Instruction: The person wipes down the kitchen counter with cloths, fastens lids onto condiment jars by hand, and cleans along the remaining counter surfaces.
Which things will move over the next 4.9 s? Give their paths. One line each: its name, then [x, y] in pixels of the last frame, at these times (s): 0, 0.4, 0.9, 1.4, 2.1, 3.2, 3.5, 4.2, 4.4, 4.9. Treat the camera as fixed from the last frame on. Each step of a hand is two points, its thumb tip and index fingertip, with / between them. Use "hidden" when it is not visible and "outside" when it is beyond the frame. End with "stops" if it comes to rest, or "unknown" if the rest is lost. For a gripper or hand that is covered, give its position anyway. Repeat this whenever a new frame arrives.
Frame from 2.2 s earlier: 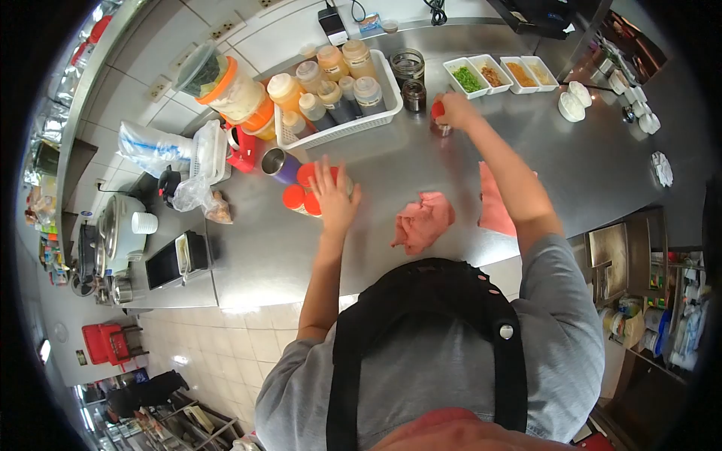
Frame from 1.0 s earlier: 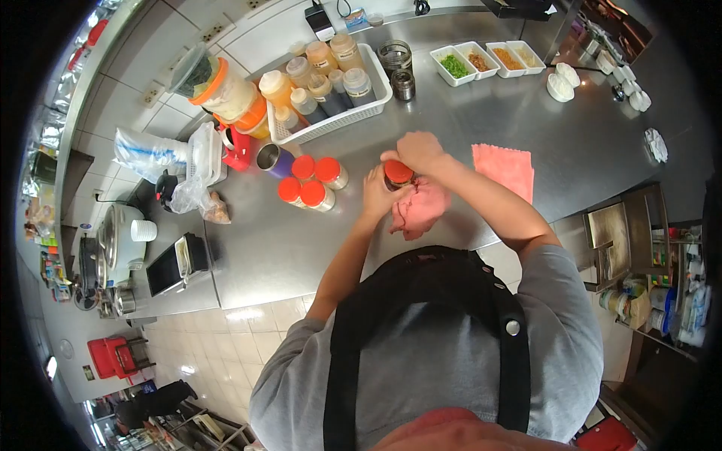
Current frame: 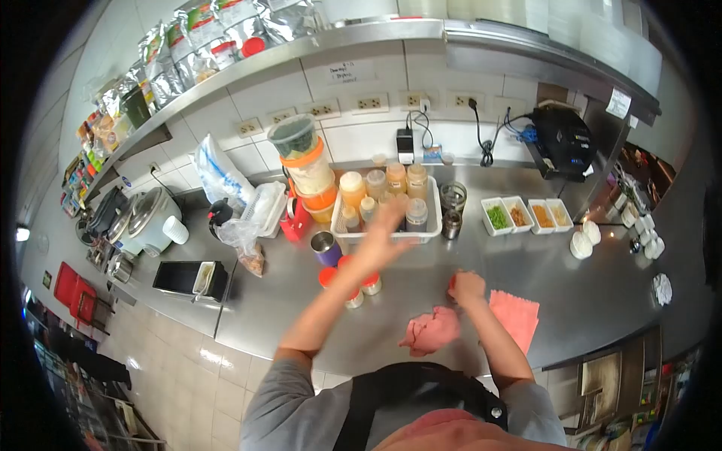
small red-lidded jar of reddish spice: [453, 288] [474, 283] [473, 285] [472, 285] [489, 270] stops
small glass jar of dark condiment: [451, 225] [451, 225] [451, 225] [451, 225] [451, 225] [451, 225] [451, 225] [451, 220] [450, 220] [443, 256]
red plastic jar lid: hidden [406, 18] [406, 18] hidden hidden hidden hidden [408, 19] [415, 18] [424, 157]
round silver metal lid: hidden [342, 23] [349, 21] [334, 11] [442, 242] [450, 193] stops
left hand: [415, 244]/[406, 207] [317, 27]/[309, 25] [343, 23]/[336, 16] [338, 5]/[335, 3] [431, 270]/[441, 260] [408, 302]/[410, 295] [411, 294]/[415, 289] [413, 11]/[407, 9] [423, 19]/[421, 18] [397, 74]/[393, 66]
right hand: [450, 291]/[458, 276] [471, 287]/[481, 271] [469, 287]/[480, 272] [472, 285]/[480, 272] [472, 226]/[452, 226] [438, 198]/[440, 179] [441, 189]/[450, 175] [441, 225]/[463, 215] [442, 227]/[461, 217] [432, 260]/[446, 247]

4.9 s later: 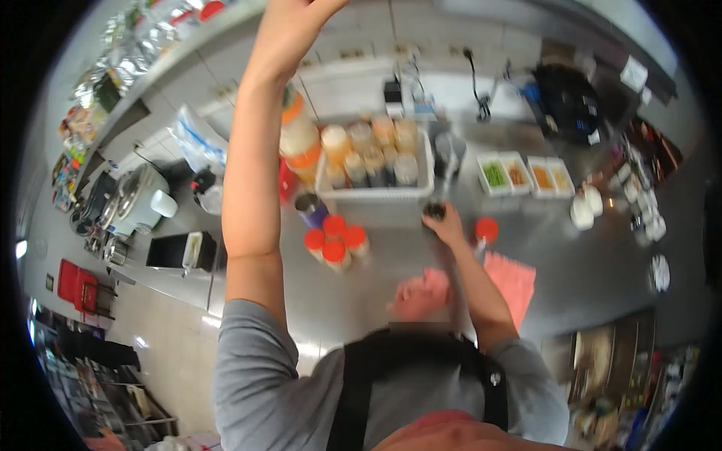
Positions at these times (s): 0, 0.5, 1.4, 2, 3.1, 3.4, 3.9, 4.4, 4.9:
small red-lidded jar of reddish spice: [485, 233] [485, 233] [485, 233] [485, 233] [485, 233] [485, 233] [485, 233] [481, 231] [454, 229]
small glass jar of dark condiment: [434, 214] [418, 251] [418, 253] [412, 253] [420, 252] [421, 253] [418, 257] [422, 237] [415, 235]
red plastic jar lid: [409, 111] [408, 235] [416, 244] [411, 246] [421, 245] [422, 246] [420, 250] [422, 231] [416, 229]
pink cloth with scalloped edges: [510, 284] [510, 284] [509, 286] [448, 208] [521, 295] stops
left hand: [364, 12]/[361, 6] [415, 246]/[405, 231] [430, 255]/[414, 225] [408, 256]/[407, 238] [429, 260]/[421, 231] [426, 256]/[432, 235] [420, 261]/[436, 242] [431, 252]/[436, 225] [455, 251]/[451, 206]
right hand: [423, 219]/[439, 204] [408, 263]/[425, 236] [492, 295]/[502, 278] [438, 228]/[437, 211] [414, 264]/[432, 239] [413, 265]/[431, 241] [411, 265]/[428, 239] [475, 238]/[478, 214] [447, 245]/[456, 217]

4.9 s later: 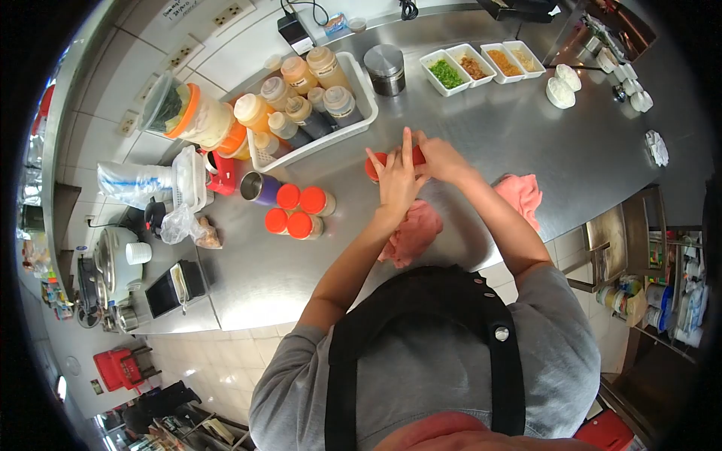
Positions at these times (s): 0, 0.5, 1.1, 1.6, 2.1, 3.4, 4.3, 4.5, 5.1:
small red-lidded jar of reddish spice: [416, 159] [414, 156] [414, 156] [414, 156] [414, 156] [414, 156] [414, 156] [414, 156] [414, 133]
small glass jar of dark condiment: [378, 171] [379, 171] [379, 171] [379, 171] [379, 171] [379, 171] [379, 171] [379, 171] [386, 148]
red plastic jar lid: [376, 166] [377, 166] [377, 166] [377, 166] [377, 166] [377, 166] [377, 166] [377, 166] [384, 141]
round silver metal lid: [384, 60] [381, 59] [447, 128] [482, 153] [460, 165] [440, 164] [440, 164] [440, 164] [447, 140]
large glass jar with dark contents: [387, 76] [386, 78] [446, 145] [479, 167] [454, 174] [440, 171] [440, 171] [440, 171] [446, 147]
pink cloth with scalloped edges: [520, 198] [520, 198] [520, 198] [520, 198] [520, 198] [514, 204] [388, 90] [422, 123] [507, 149]
left hand: [428, 177]/[405, 130] [417, 173]/[394, 134] [445, 150]/[430, 115] [497, 183]/[491, 140] [474, 169]/[475, 158] [455, 191]/[451, 145] [448, 195]/[422, 147] [446, 194]/[421, 149] [450, 170]/[417, 126]
right hand: [416, 174]/[416, 138] [364, 70]/[365, 45] [435, 132]/[436, 107] [471, 189]/[490, 153] [441, 189]/[466, 148] [504, 214]/[514, 181] [381, 100]/[371, 93] [430, 137]/[415, 133] [450, 169]/[446, 136]

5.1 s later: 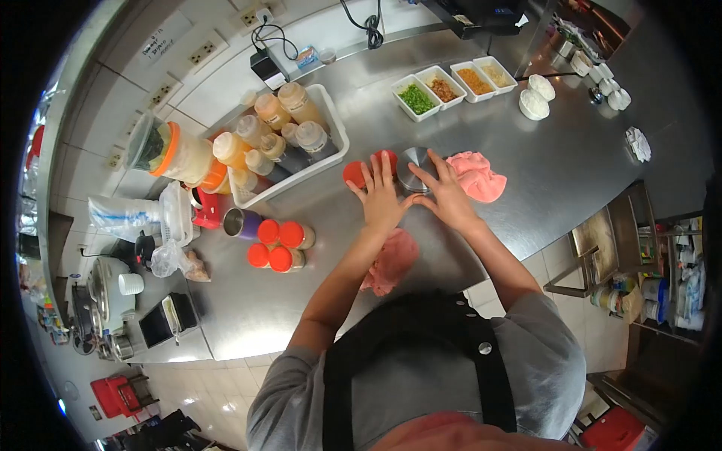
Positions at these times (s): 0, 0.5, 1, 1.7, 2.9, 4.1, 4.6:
small red-lidded jar of reddish spice: [385, 163] [383, 165] [386, 126] [370, 107] stops
small glass jar of dark condiment: [359, 179] [355, 178] [361, 139] [349, 119] stops
red plastic jar lid: [357, 174] [354, 173] [359, 134] [345, 110] stops
round silver metal lid: [416, 168] [373, 114] [344, 82] stops
large glass jar with dark contents: [416, 175] [375, 124] [348, 95] stops
crumpled pink cloth: [390, 262] [390, 262] [390, 262] [390, 262] [362, 275] [402, 348] [371, 276]
pink cloth with scalloped edges: [476, 177] [476, 177] [476, 177] [491, 147] [533, 201] [424, 312] [430, 263]
left hand: [421, 198]/[387, 157] [398, 194]/[383, 162] [400, 149]/[383, 120] [409, 196]/[406, 163] [370, 285]/[372, 275] [392, 361]/[377, 351] [405, 334]/[382, 324]
right hand: [420, 198]/[413, 165] [380, 133]/[366, 110] [356, 96]/[340, 76] [471, 149]/[468, 133] [531, 202]/[530, 191] [438, 317]/[434, 327] [430, 288]/[412, 285]

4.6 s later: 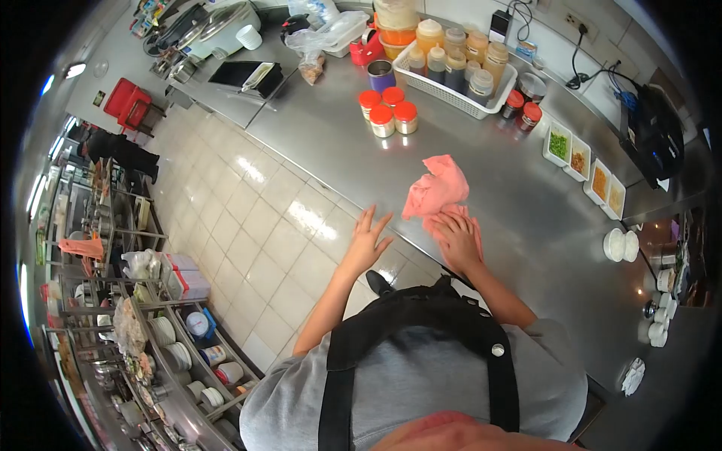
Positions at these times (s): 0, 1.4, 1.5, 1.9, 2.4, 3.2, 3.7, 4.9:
crumpled pink cloth: [437, 187] [437, 187] [437, 187] [437, 187] [423, 171] [324, 154] [322, 108] [243, 131]
pink cloth with scalloped edges: [456, 231] [452, 214] stops
small red-lidded jar of pale powder: [381, 121] [373, 185] [376, 180] [419, 140] [424, 134] stops
left hand: [393, 240]/[391, 214] [381, 195]/[370, 169] [386, 191]/[376, 166] [378, 188]/[353, 158] [313, 248]/[300, 241] [319, 285]/[319, 281] [266, 272]/[266, 269] [259, 250]/[261, 249]
right hand: [441, 238]/[434, 221] [370, 193]/[358, 172] [375, 187]/[364, 166] [412, 145]/[408, 121] [417, 203]/[420, 182] [333, 146]/[337, 131] [329, 101]/[329, 89] [253, 137]/[248, 133]

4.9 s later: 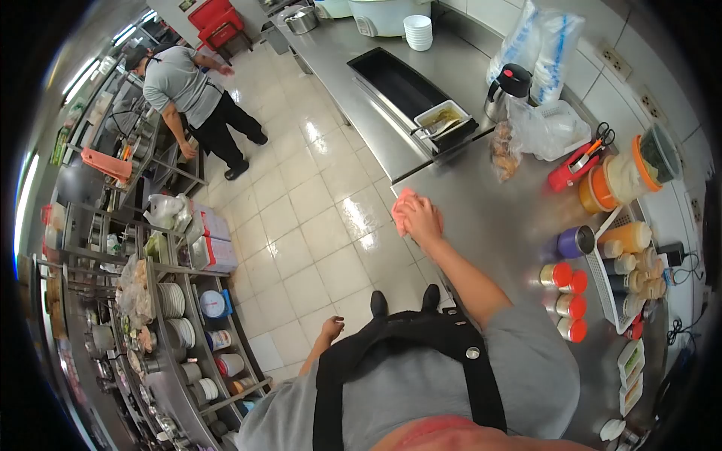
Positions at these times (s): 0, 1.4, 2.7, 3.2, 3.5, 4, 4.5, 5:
crumpled pink cloth: [406, 210] [346, 152] [278, 39] [273, 23] [265, 19] [266, 15] [275, 4] [269, 1]
clear plastic dome cover: hidden [283, 14] [283, 14] [283, 14] [283, 14] [285, 11] [258, 11] [230, 41]
left hand: [343, 323]/[343, 318] [303, 235]/[306, 231] [254, 125]/[256, 124] [244, 140]/[245, 144] [242, 99]/[242, 102] [285, 9]/[287, 4] [250, 15]/[250, 14] [223, 42]/[223, 44]
right hand: [408, 215]/[402, 204] [385, 187]/[388, 173] [308, 63]/[306, 54] [290, 40]/[290, 36] [284, 37]/[285, 32] [281, 35]/[283, 29] [292, 21]/[296, 15] [280, 11]/[282, 12]

